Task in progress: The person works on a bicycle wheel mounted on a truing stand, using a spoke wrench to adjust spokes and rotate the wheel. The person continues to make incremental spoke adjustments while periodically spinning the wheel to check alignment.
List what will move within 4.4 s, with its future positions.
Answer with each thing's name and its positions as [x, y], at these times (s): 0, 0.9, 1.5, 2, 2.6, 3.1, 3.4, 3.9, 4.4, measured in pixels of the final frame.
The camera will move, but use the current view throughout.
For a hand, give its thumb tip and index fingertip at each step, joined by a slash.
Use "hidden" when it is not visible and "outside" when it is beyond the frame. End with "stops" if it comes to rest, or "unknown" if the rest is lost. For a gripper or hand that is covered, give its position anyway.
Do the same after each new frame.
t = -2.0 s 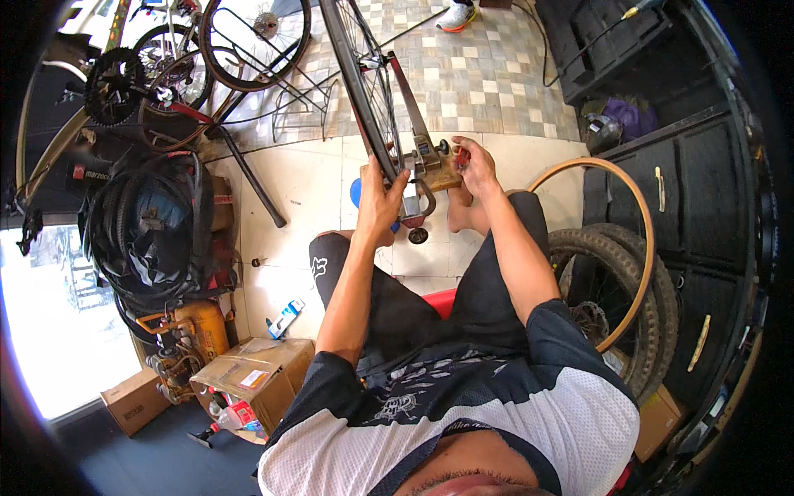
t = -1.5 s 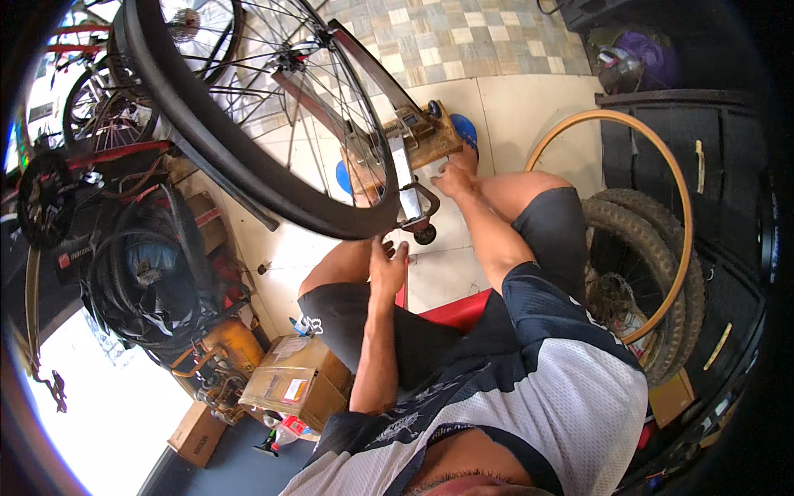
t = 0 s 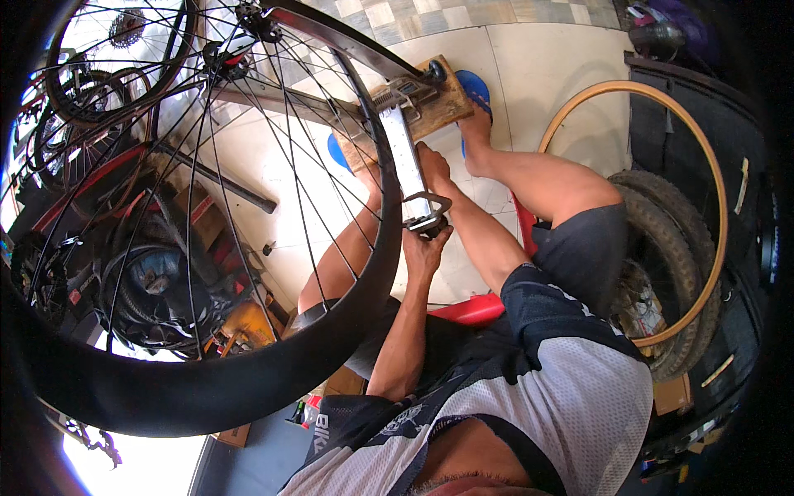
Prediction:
black spoked bicycle wheel: [205, 136] [205, 136] [205, 136] [179, 116] [206, 102] [223, 90] [231, 66] [214, 106] [198, 140]
left hand: [449, 229]/[435, 220] [449, 236]/[423, 218] [427, 243]/[406, 213] [384, 225]/[368, 213] [318, 190]/[334, 164] [285, 209]/[299, 171] [144, 284]/[166, 215] [259, 257]/[274, 215] [320, 290]/[308, 278]
right hand: [409, 161]/[415, 158] [413, 158]/[422, 150] [405, 161]/[413, 152] [424, 157]/[436, 140] [416, 157]/[434, 136] [451, 168]/[459, 150] [440, 166]/[453, 143] [438, 165]/[450, 147] [428, 130]/[436, 121]

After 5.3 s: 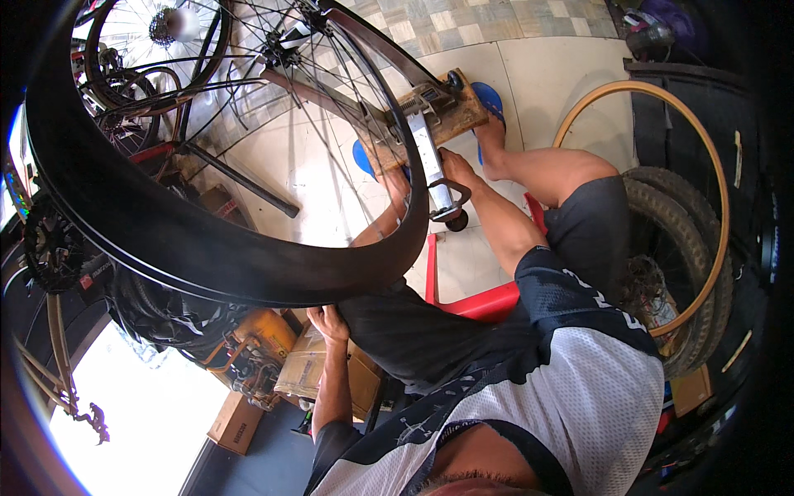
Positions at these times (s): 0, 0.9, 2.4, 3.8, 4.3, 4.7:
black spoked bicycle wheel: [242, 99] [263, 46] [250, 46] [247, 50] stops
left hand: [326, 293]/[329, 280] [349, 235]/[336, 221] [309, 170]/[319, 156] [337, 168]/[345, 157] [338, 166]/[346, 157] [343, 169]/[350, 161]
right hand: [432, 162]/[436, 157] [429, 129]/[435, 106] [455, 144]/[443, 126] stops

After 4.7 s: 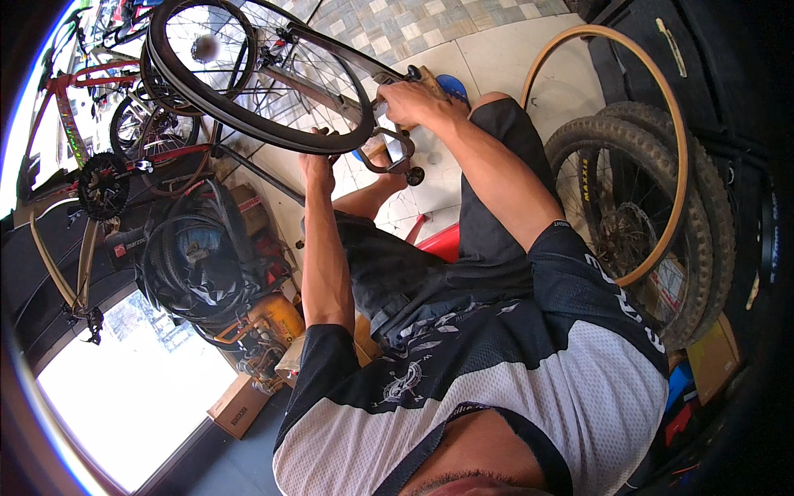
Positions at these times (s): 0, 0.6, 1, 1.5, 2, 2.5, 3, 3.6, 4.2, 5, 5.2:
left hand: [313, 129]/[324, 130] [314, 129]/[327, 130] [315, 129]/[328, 129] [302, 120]/[324, 121] [292, 109]/[300, 111] [299, 121]/[304, 118] [296, 120]/[303, 116] [302, 116]/[311, 113] [280, 117]/[288, 115] [286, 112]/[292, 112] [310, 115]/[315, 117]

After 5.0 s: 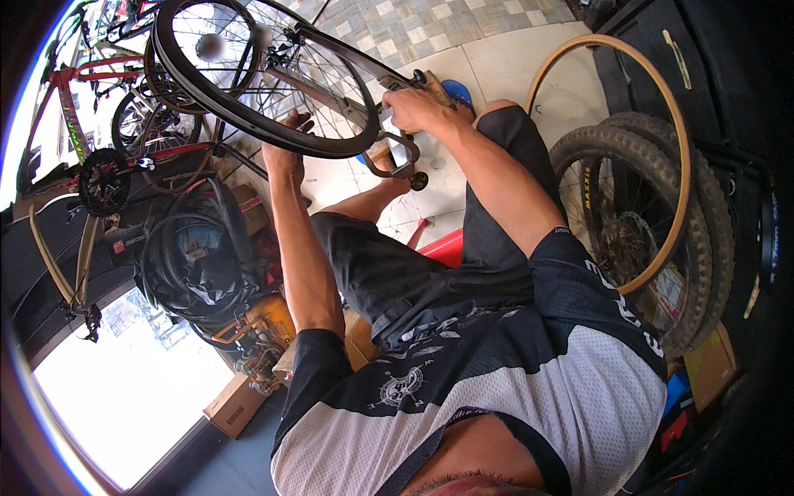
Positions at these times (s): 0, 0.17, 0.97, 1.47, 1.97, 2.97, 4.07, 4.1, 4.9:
black spoked bicycle wheel: [269, 69] [271, 68] [270, 74] [278, 79] [276, 86] [271, 80] stops
small red spoke wrench: hidden hidden [388, 108] [372, 108] [363, 119] [361, 123] [360, 126] [359, 126] [363, 118]
left hand: [292, 113]/[298, 113] [316, 117]/[321, 119] [333, 119]/[345, 125] [354, 115]/[357, 118] [351, 116]/[355, 118] [356, 116]/[357, 128] [338, 115]/[344, 127] [339, 116]/[345, 126] [351, 111]/[353, 119]
right hand: [400, 115]/[389, 106] [402, 114]/[392, 106] [390, 110]/[384, 98] [372, 116]/[377, 111] [364, 127]/[372, 119] [359, 129]/[370, 118] [354, 135]/[363, 133] [355, 135]/[363, 134] [362, 130]/[373, 126]

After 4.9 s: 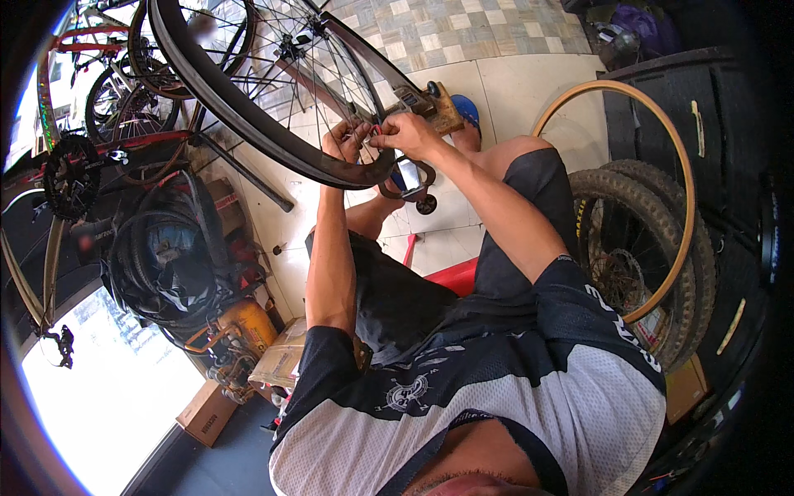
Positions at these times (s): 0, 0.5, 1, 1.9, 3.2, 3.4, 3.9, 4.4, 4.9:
left hand: [367, 122]/[366, 130] [369, 126]/[362, 142] [373, 124]/[368, 141] [369, 131]/[359, 144] [340, 133]/[353, 139] [355, 134]/[362, 138] [364, 131]/[365, 136] stops
right hand: [375, 144]/[386, 139] [379, 139]/[380, 133] [372, 143]/[385, 130] [369, 144]/[362, 148] [371, 149]/[374, 149] [371, 144]/[369, 146] [376, 129]/[387, 126] [371, 144]/[382, 137] [370, 146]/[376, 137]

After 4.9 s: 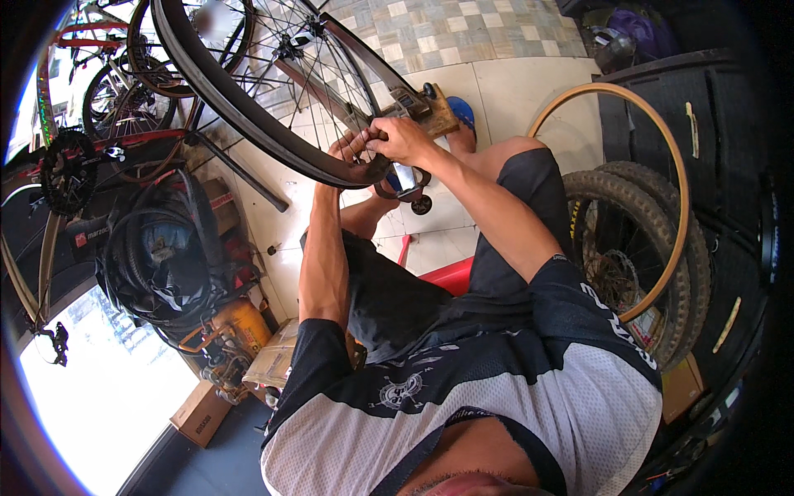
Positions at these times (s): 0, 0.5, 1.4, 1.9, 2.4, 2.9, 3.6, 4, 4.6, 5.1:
left hand: [360, 134]/[366, 139] [370, 133]/[363, 144] [361, 125]/[360, 128] [362, 129]/[365, 140] [374, 123]/[364, 145] [361, 123]/[363, 136] [359, 118]/[361, 132] [362, 127]/[360, 129] [369, 147]/[367, 135] [350, 124]/[353, 136]

